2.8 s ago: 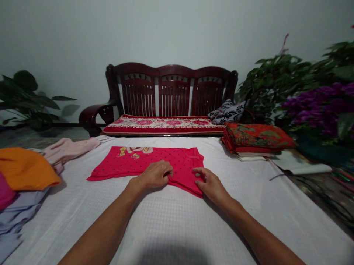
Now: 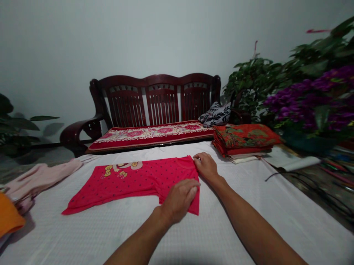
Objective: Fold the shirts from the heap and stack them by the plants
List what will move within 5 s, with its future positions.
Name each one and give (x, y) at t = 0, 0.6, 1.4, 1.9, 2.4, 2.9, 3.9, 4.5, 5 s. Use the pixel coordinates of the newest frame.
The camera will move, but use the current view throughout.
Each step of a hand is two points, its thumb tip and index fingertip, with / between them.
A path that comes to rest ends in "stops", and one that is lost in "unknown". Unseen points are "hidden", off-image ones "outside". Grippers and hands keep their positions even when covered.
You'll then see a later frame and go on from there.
left hand: (195, 187)/(202, 185) (177, 169)/(176, 160) (183, 170)/(177, 158) (183, 171)/(177, 159) (183, 171)/(177, 159) (183, 170)/(177, 159) (85, 199)/(91, 193) (85, 197)/(88, 197) (81, 200)/(83, 200)
right hand: (197, 159)/(194, 158) (190, 158)/(186, 154) (192, 155)/(188, 152) (190, 155)/(191, 157) (195, 152)/(192, 151) (184, 162)/(187, 154) (164, 193)/(164, 193) (168, 187)/(166, 189) (166, 190)/(166, 195)

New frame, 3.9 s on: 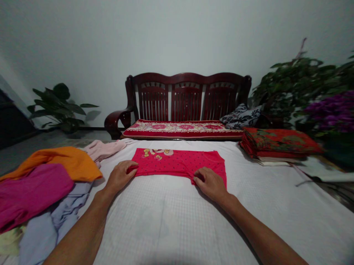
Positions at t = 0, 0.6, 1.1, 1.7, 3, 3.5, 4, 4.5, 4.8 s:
left hand: (136, 170)/(138, 167) (135, 169)/(135, 169) (133, 170)/(132, 171) (131, 175)/(131, 170) (170, 180)/(175, 180) (198, 184)/(200, 183) (161, 169)/(164, 168) (125, 169)/(127, 165) (125, 166)/(129, 161)
right hand: (197, 177)/(196, 178) (200, 173)/(197, 175) (200, 174)/(199, 179) (193, 183)/(195, 180) (224, 178)/(231, 184) (224, 177)/(225, 179) (227, 178)/(228, 183) (193, 186)/(188, 173) (197, 185)/(190, 179)

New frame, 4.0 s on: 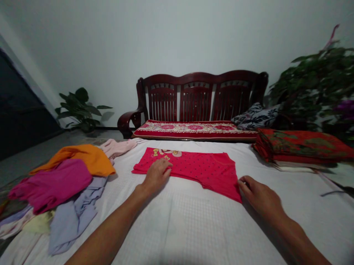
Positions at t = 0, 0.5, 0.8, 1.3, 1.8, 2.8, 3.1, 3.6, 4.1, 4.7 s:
red dotted T-shirt with cartoon print: (189, 166) (187, 165) (186, 165) (186, 165) (185, 166) (185, 165) stops
left hand: (169, 169)/(172, 168) (135, 166)/(137, 163) (136, 164)/(139, 160) (170, 159)/(167, 151) (156, 157)/(156, 152) (203, 178)/(205, 182) (207, 180)/(205, 169) (200, 168)/(200, 165) (199, 171)/(197, 165) (211, 186)/(207, 171)
right hand: (237, 181)/(239, 186) (201, 187)/(197, 174) (205, 186)/(198, 180) (204, 173)/(202, 164) (230, 173)/(229, 173) (234, 183)/(234, 183) (226, 162)/(226, 165) (219, 160)/(217, 159) (221, 164)/(219, 160) (213, 174)/(210, 164)

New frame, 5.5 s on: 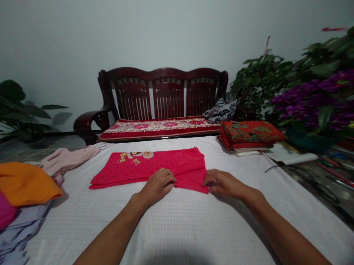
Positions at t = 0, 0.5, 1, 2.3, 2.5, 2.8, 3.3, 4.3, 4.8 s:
left hand: (171, 183)/(176, 184) (170, 174)/(171, 178) (172, 170)/(169, 173) unknown
right hand: (212, 188)/(204, 188) (197, 157)/(195, 159) unknown

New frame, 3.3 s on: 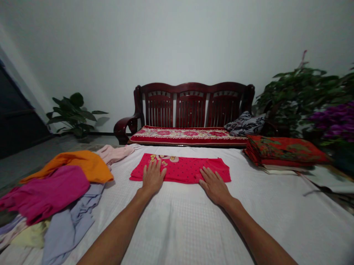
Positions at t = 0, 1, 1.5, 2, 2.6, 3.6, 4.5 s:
red dotted T-shirt with cartoon print: (181, 169) (180, 169) (182, 169) (190, 169) stops
right hand: (199, 181)/(199, 171) (205, 177)/(204, 171) (205, 177)/(204, 171) (205, 177)/(203, 171) (204, 178)/(203, 171) (207, 176)/(204, 170) (222, 167)/(226, 168)

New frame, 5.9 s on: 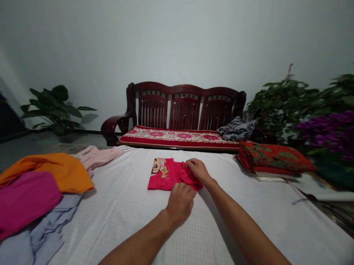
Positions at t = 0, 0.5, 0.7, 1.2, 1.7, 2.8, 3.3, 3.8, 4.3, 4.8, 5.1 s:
red dotted T-shirt with cartoon print: (174, 174) (173, 174) (173, 174) (172, 174) (174, 175) (186, 177) (188, 176) (188, 173) (188, 176) (186, 174) (180, 150)
left hand: (191, 198)/(197, 196) (189, 194)/(192, 184) (189, 195)/(192, 185) (187, 192)/(192, 187) (153, 169)/(148, 165) (190, 165)/(189, 163) (196, 171)/(195, 165) (196, 181)/(195, 173) (180, 175)/(180, 166) (159, 174)/(159, 167) (154, 171)/(152, 164)
right hand: (189, 163)/(185, 164) (189, 170)/(187, 164) (189, 171)/(187, 164) (182, 173)/(181, 165) (183, 187)/(182, 175) (189, 182)/(186, 182) (206, 174)/(200, 169) (204, 176)/(200, 170) (198, 175)/(199, 176) (196, 169)/(194, 162) (188, 165)/(180, 158)

